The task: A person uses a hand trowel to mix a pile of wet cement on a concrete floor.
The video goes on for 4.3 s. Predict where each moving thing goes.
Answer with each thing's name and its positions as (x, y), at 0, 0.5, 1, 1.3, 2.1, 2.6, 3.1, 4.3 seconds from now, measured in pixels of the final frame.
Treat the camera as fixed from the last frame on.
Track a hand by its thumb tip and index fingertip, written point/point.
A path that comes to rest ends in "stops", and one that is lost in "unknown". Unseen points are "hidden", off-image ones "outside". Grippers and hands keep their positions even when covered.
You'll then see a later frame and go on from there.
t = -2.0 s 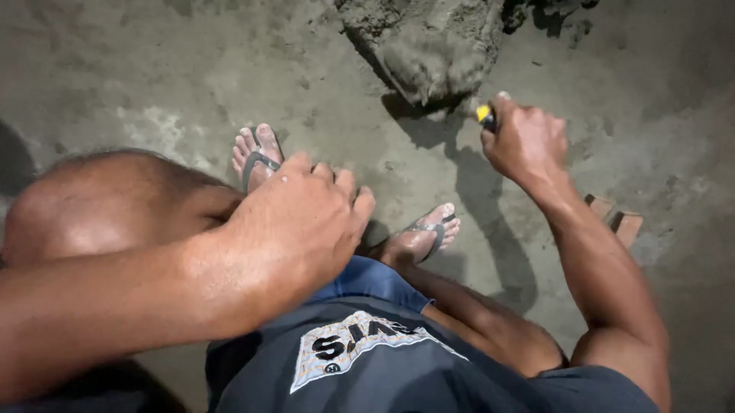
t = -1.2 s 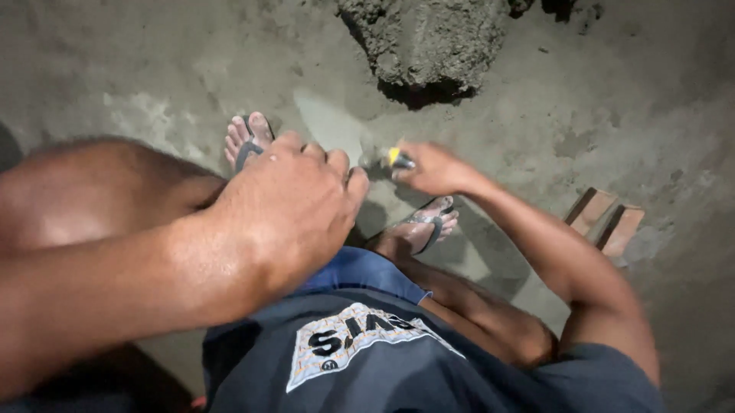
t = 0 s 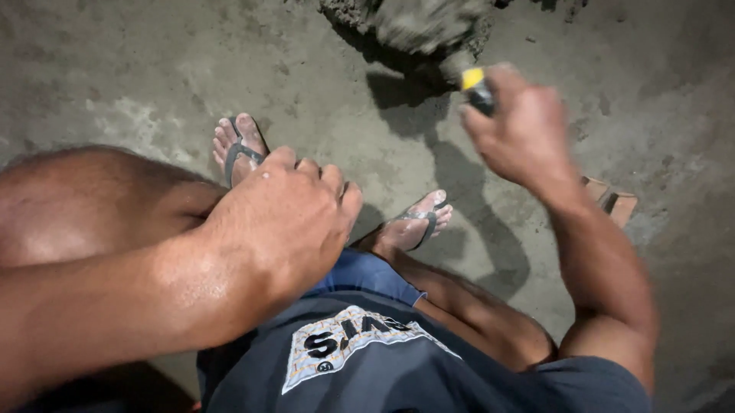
hand trowel with yellow and black handle: (458, 64) (418, 106) (478, 113) (499, 82) (431, 103) (427, 90) (462, 76) (393, 80)
left hand: (329, 218)/(328, 205) (328, 216)/(326, 203) (315, 220)/(320, 200) (335, 232)/(326, 204) (334, 214)/(330, 206) (333, 227)/(324, 213) (332, 219)/(329, 211) (327, 231)/(326, 218)
right hand: (466, 111)/(477, 96) (431, 127)/(442, 132) (499, 121)/(516, 128) (527, 95)/(536, 92) (439, 129)/(448, 133) (440, 115)/(444, 111) (472, 121)/(484, 135) (395, 110)/(404, 108)

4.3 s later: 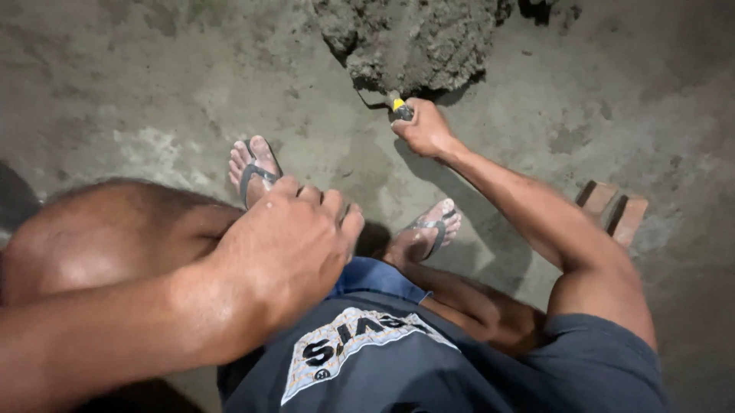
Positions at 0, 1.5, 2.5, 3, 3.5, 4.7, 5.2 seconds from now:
hand trowel with yellow and black handle: (394, 99) (308, 93) (415, 47) (373, 73) (283, 54) (461, 80) (458, 101)
left hand: (337, 239)/(335, 228) (320, 230)/(319, 220) (335, 232)/(335, 225) (325, 219)/(323, 214) (318, 222)/(314, 213) (347, 232)/(335, 215) (347, 234)/(336, 214)
right hand: (397, 125)/(405, 124) (298, 119)/(303, 118) (429, 62)/(429, 85) (361, 113)/(378, 122) (263, 77)/(274, 78) (462, 95)/(467, 105) (479, 120)/(474, 129)

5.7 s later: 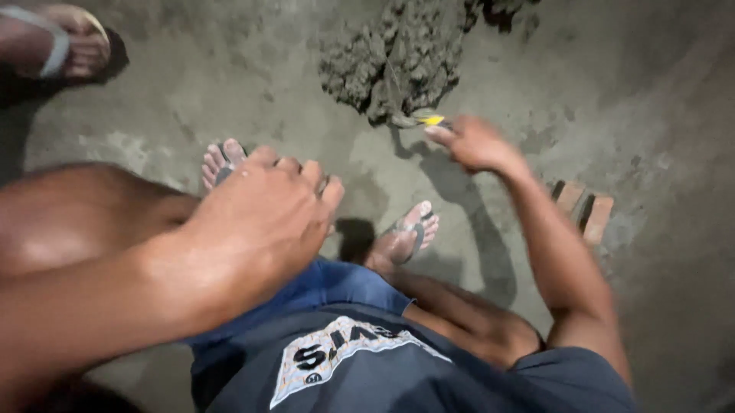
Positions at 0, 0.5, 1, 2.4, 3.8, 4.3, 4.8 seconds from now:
hand trowel with yellow and black handle: (410, 115) (581, 83) (505, 4) hidden hidden hidden hidden
left hand: (306, 213)/(317, 200) (308, 226)/(294, 200) (309, 252)/(298, 225) (308, 220)/(297, 199) (308, 185)/(312, 174) (335, 205)/(311, 179) (330, 217)/(318, 198)
right hand: (427, 130)/(448, 150) (601, 115)/(609, 110) (514, 35)/(515, 28) outside unknown

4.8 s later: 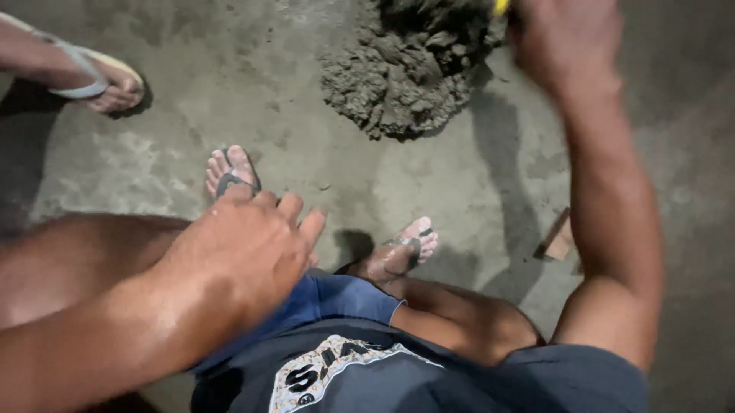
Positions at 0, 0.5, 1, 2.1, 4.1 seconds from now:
hand trowel with yellow and black handle: hidden (462, 70) (621, 34) (490, 88) hidden
left hand: (311, 256)/(303, 235) (321, 250)/(319, 241) (310, 246)/(303, 234) (314, 250)/(306, 239) (310, 262)/(299, 239)

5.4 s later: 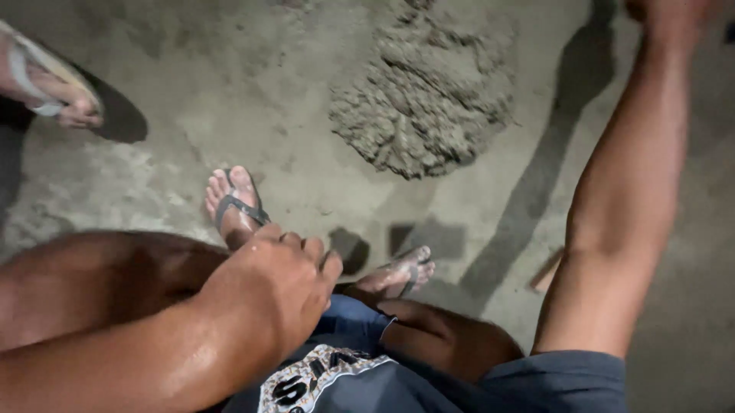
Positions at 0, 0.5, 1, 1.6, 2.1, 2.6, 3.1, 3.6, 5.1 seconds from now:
hand trowel with yellow and black handle: hidden hidden (475, 68) (503, 174) (452, 181) (493, 146) (619, 132) (531, 77) hidden
left hand: (316, 292)/(312, 275) (333, 309)/(312, 291) (323, 335)/(320, 315) (328, 323)/(324, 313) (338, 313)/(336, 305) (336, 323)/(331, 308) (311, 322)/(319, 310) (315, 357)/(305, 326) (306, 366)/(294, 338)

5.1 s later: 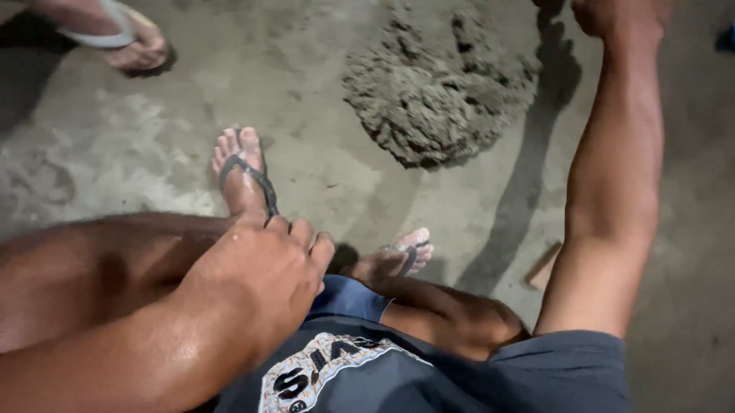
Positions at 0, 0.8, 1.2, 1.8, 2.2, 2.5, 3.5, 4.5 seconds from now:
hand trowel with yellow and black handle: hidden (485, 127) (534, 129) (568, 87) (514, 106) (529, 104) (490, 46) (457, 169)
left hand: (316, 281)/(303, 255) (338, 251)/(329, 222) (355, 259)/(356, 243) (346, 248)/(344, 236) (343, 243)/(344, 231) (324, 233)/(329, 224) (342, 246)/(341, 236) (352, 242)/(343, 230)
right hand: (569, 10)/outside (494, 168)/(501, 139) (562, 171)/(555, 173) (556, 138)/(577, 124) (536, 144)/(536, 131) (529, 155)/(540, 122) (475, 75)/(508, 69) (460, 180)/(466, 179)

